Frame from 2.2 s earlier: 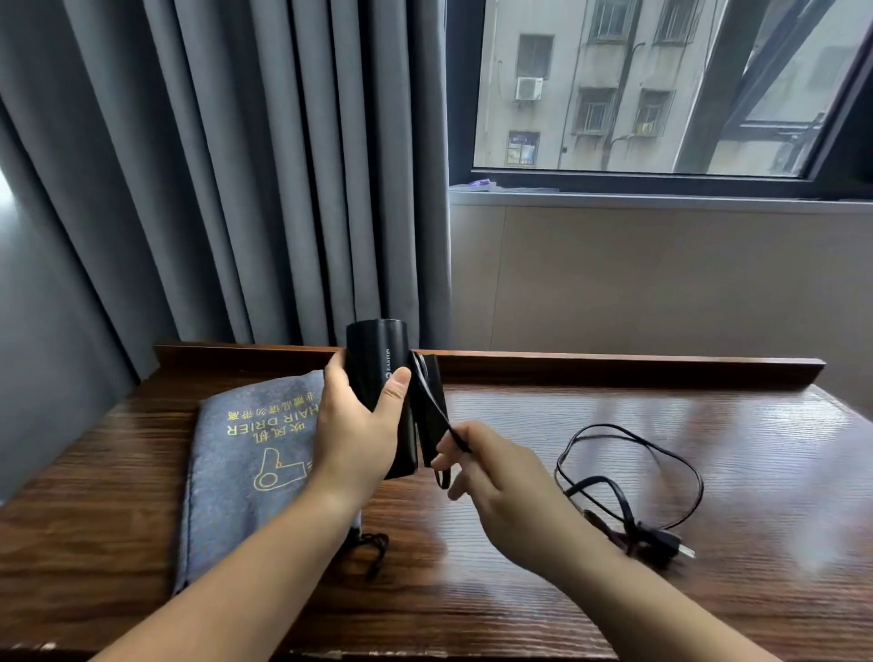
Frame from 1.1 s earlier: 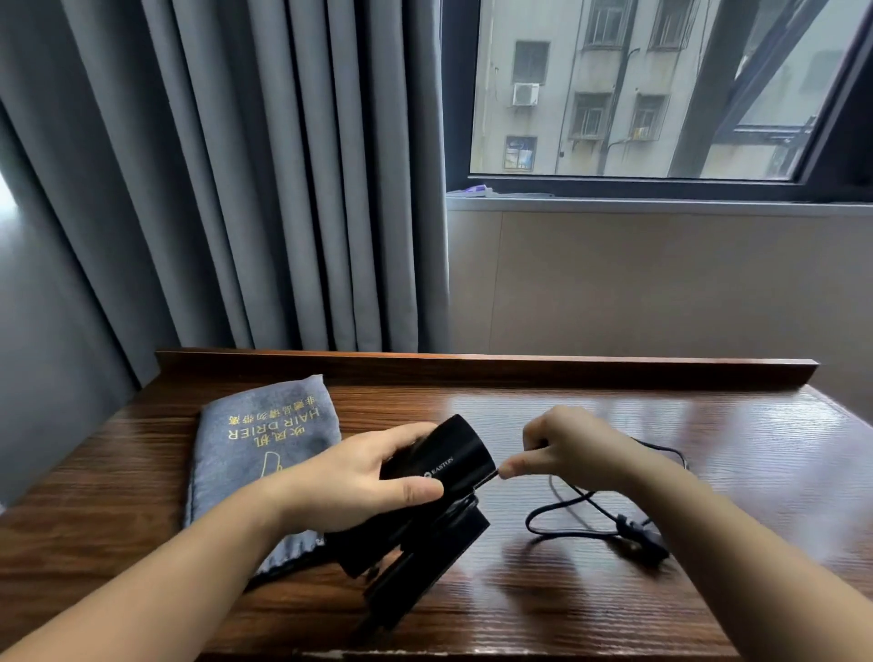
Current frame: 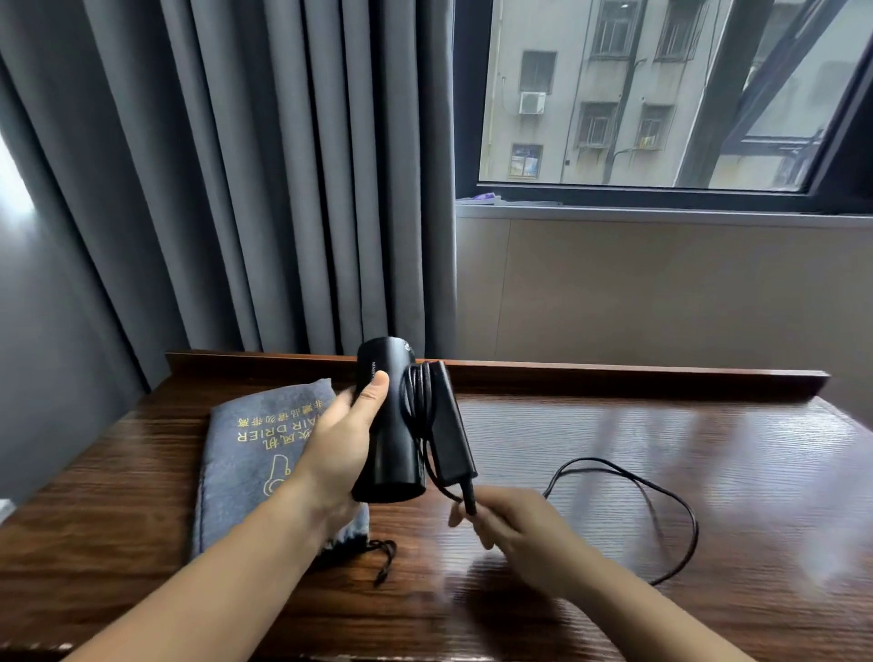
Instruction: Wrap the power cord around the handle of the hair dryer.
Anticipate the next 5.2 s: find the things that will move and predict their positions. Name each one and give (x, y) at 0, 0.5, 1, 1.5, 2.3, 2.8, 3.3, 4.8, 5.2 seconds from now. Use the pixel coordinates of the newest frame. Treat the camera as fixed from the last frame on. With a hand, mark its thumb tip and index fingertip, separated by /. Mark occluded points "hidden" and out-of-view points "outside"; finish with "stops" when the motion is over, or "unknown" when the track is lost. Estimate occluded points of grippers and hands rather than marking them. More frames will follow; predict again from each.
black hair dryer with power cord: (404, 420) (434, 498) (426, 468) (395, 399) (422, 468) (429, 464) (392, 403) (404, 427) (384, 398)
left hand: (386, 379)/(407, 384) (455, 468)/(460, 437) (459, 453)/(433, 388) (402, 369)/(375, 359) (428, 410)/(440, 412) (457, 453)/(429, 385) (404, 379)/(366, 351) (425, 412)/(388, 368) (377, 357)/(360, 355)
right hand: (459, 504)/(454, 529) (489, 491)/(531, 477) (490, 420)/(553, 428) (444, 456)/(425, 456) (484, 473)/(536, 469) (473, 430)/(502, 440) (454, 439)/(430, 440) (468, 427)/(478, 447) (433, 466)/(414, 468)

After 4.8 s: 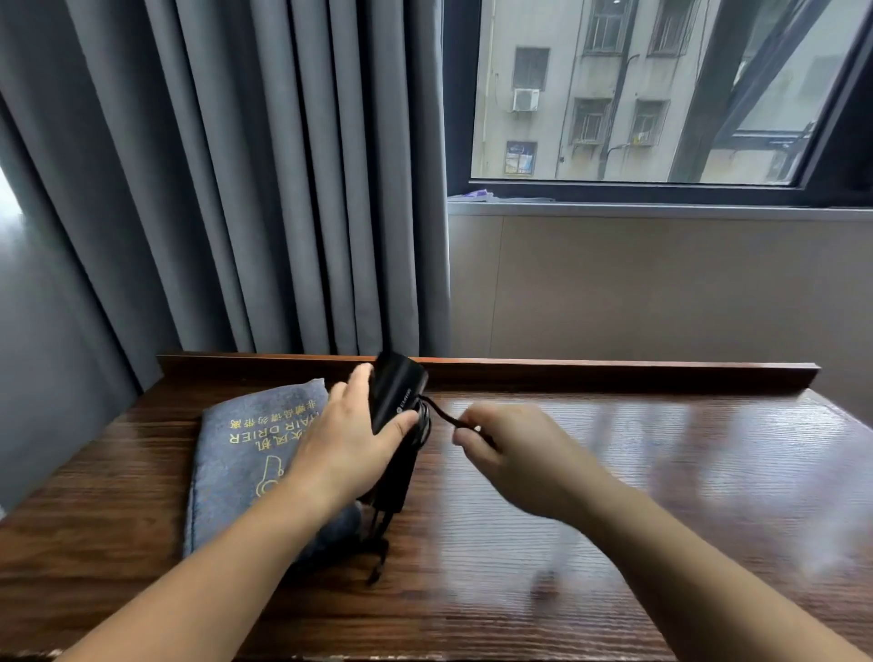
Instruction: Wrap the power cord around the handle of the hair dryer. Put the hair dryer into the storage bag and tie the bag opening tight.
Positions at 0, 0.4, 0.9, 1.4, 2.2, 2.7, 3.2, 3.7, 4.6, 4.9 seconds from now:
black hair dryer with power cord: (396, 426) (374, 397) (383, 407) (435, 504) (460, 476) (458, 477) (488, 476) (505, 444) (523, 412) (523, 412)
gray drawstring storage bag: (256, 467) (256, 467) (256, 467) (256, 467) (256, 467) (256, 467) (256, 467) (277, 471) (330, 457) (320, 455)
left hand: (416, 411)/(378, 367) (366, 356)/(350, 354) (367, 358)/(403, 374) (456, 467)/(451, 449) (452, 436)/(420, 414) (442, 496)/(449, 469) (432, 509)/(436, 484) (377, 530)/(366, 474) (303, 461)/(260, 466) (298, 449)/(296, 451)
right hand: (458, 425)/(469, 445) (423, 465)/(404, 467) (464, 486)/(464, 506) (489, 478)/(490, 460) (469, 453)/(467, 440) (477, 503)/(484, 443) (518, 536)/(499, 473) (506, 497)/(486, 446) (408, 459)/(423, 476) (396, 464)/(391, 456)

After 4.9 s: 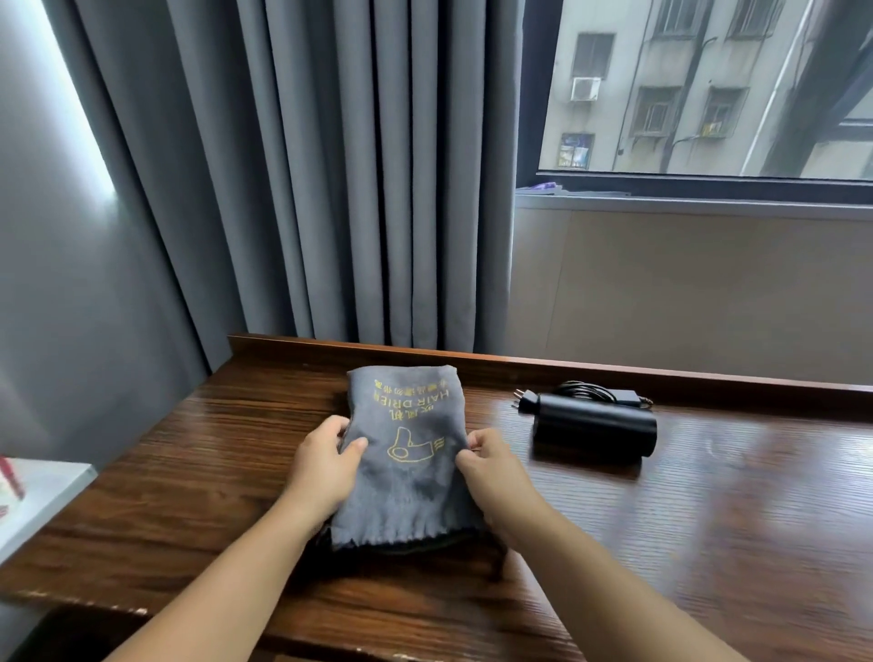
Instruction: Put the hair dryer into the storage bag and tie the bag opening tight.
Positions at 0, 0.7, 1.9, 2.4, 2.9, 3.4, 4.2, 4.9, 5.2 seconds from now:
black hair dryer with power cord: (593, 422) (593, 422) (593, 422) (593, 422) (581, 420) (576, 434) (615, 380) (529, 469) (518, 501)
gray drawstring storage bag: (406, 455) (417, 452) (431, 456) (449, 450) (444, 436) (436, 451) (433, 462) (413, 461) (399, 448)
left hand: (361, 440)/(360, 442) (379, 464)/(362, 417) (415, 474)/(412, 480) (433, 489)/(427, 500) (431, 476)/(425, 491) (424, 477)/(420, 491) (437, 447)/(428, 469) (441, 430)/(442, 453) (439, 428)/(444, 441)
right hand: (460, 464)/(455, 455) (479, 446)/(499, 425) (451, 506)/(451, 505) (529, 435)/(529, 438) (586, 443)/(591, 379) (589, 477)/(592, 410) (686, 388)/(583, 403) (573, 509)/(536, 441) (561, 539)/(529, 479)

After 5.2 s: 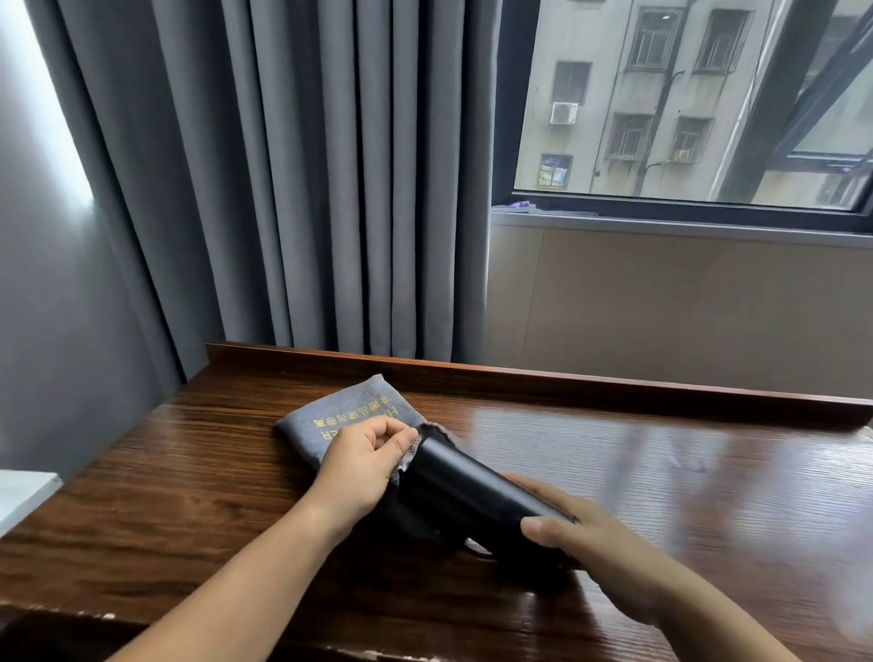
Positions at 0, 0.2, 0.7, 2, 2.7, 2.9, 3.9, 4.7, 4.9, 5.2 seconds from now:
black hair dryer with power cord: (484, 498) (488, 500) (466, 534) (439, 419) hidden hidden hidden hidden hidden hidden
gray drawstring storage bag: (368, 440) (357, 438) (404, 440) (441, 441) (446, 357) (459, 380) (470, 394) (469, 386) (459, 375) (439, 345)
left hand: (412, 431)/(417, 443) (420, 437)/(423, 451) (452, 498)/(451, 491) (405, 416)/(407, 388) (381, 269)/(383, 273) (371, 272)/(391, 288) (394, 309)/(413, 314) (347, 251)/(356, 256) (337, 231)/(348, 236) (334, 260)/(347, 270)
right hand: (522, 530)/(496, 478) (498, 534)/(493, 479) (416, 572)/(502, 447) (522, 400)/(525, 418) (544, 252)/(524, 280) (548, 261)/(534, 286) (556, 275)/(550, 289) (552, 283)/(535, 280) (533, 280)/(507, 269) (527, 300)/(512, 290)

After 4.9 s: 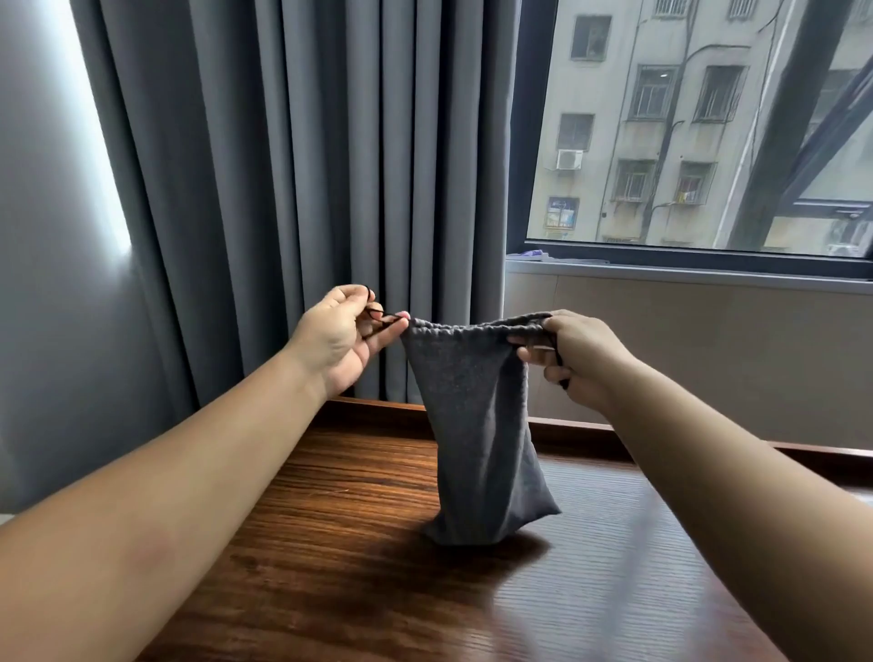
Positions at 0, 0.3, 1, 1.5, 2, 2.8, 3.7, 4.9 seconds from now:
gray drawstring storage bag: (480, 430) (461, 401) (498, 558) (476, 514) (484, 514) stops
left hand: (364, 290)/(375, 295) (362, 319)/(375, 330) (469, 573)/(453, 534) (429, 577)/(419, 524) (354, 582)/(334, 592) (457, 598)/(433, 608) (428, 606)/(416, 598) (454, 634)/(442, 640)
right hand: (552, 335)/(526, 324) (547, 355)/(532, 346) (519, 601)/(530, 628) (520, 592)/(543, 596) (583, 626)/(616, 640) (523, 614)/(527, 562) (550, 631)/(557, 612) (518, 623)/outside

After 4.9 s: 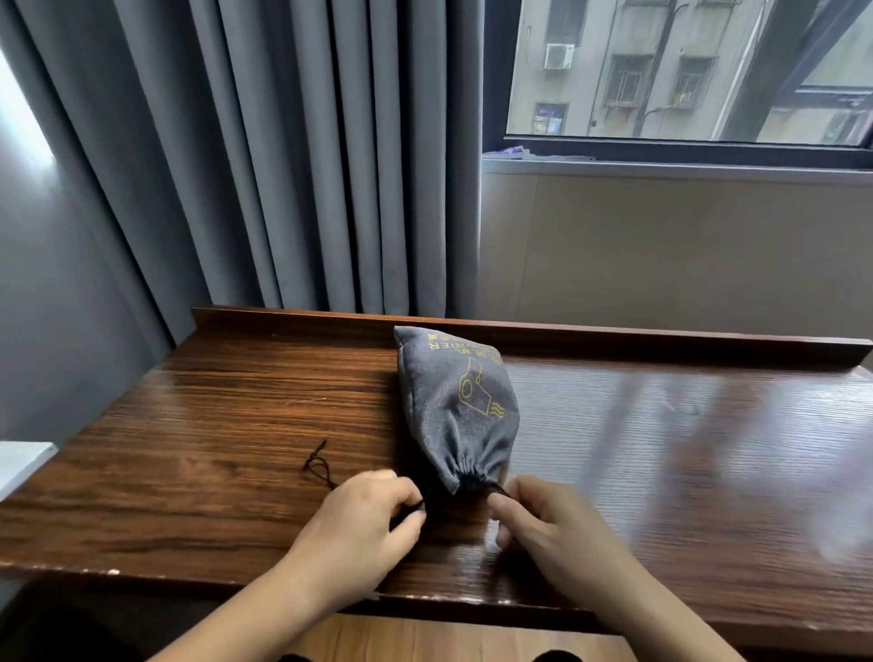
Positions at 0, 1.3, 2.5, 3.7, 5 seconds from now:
left hand: (429, 510)/(419, 516) (436, 522)/(441, 540) (450, 493)/(453, 503) (459, 497)/(446, 518) (465, 506)/(475, 520)
right hand: (489, 496)/(505, 529) (526, 483)/(509, 481) (499, 544)/(484, 454) (493, 502)/(498, 441) (498, 548)/(471, 560)

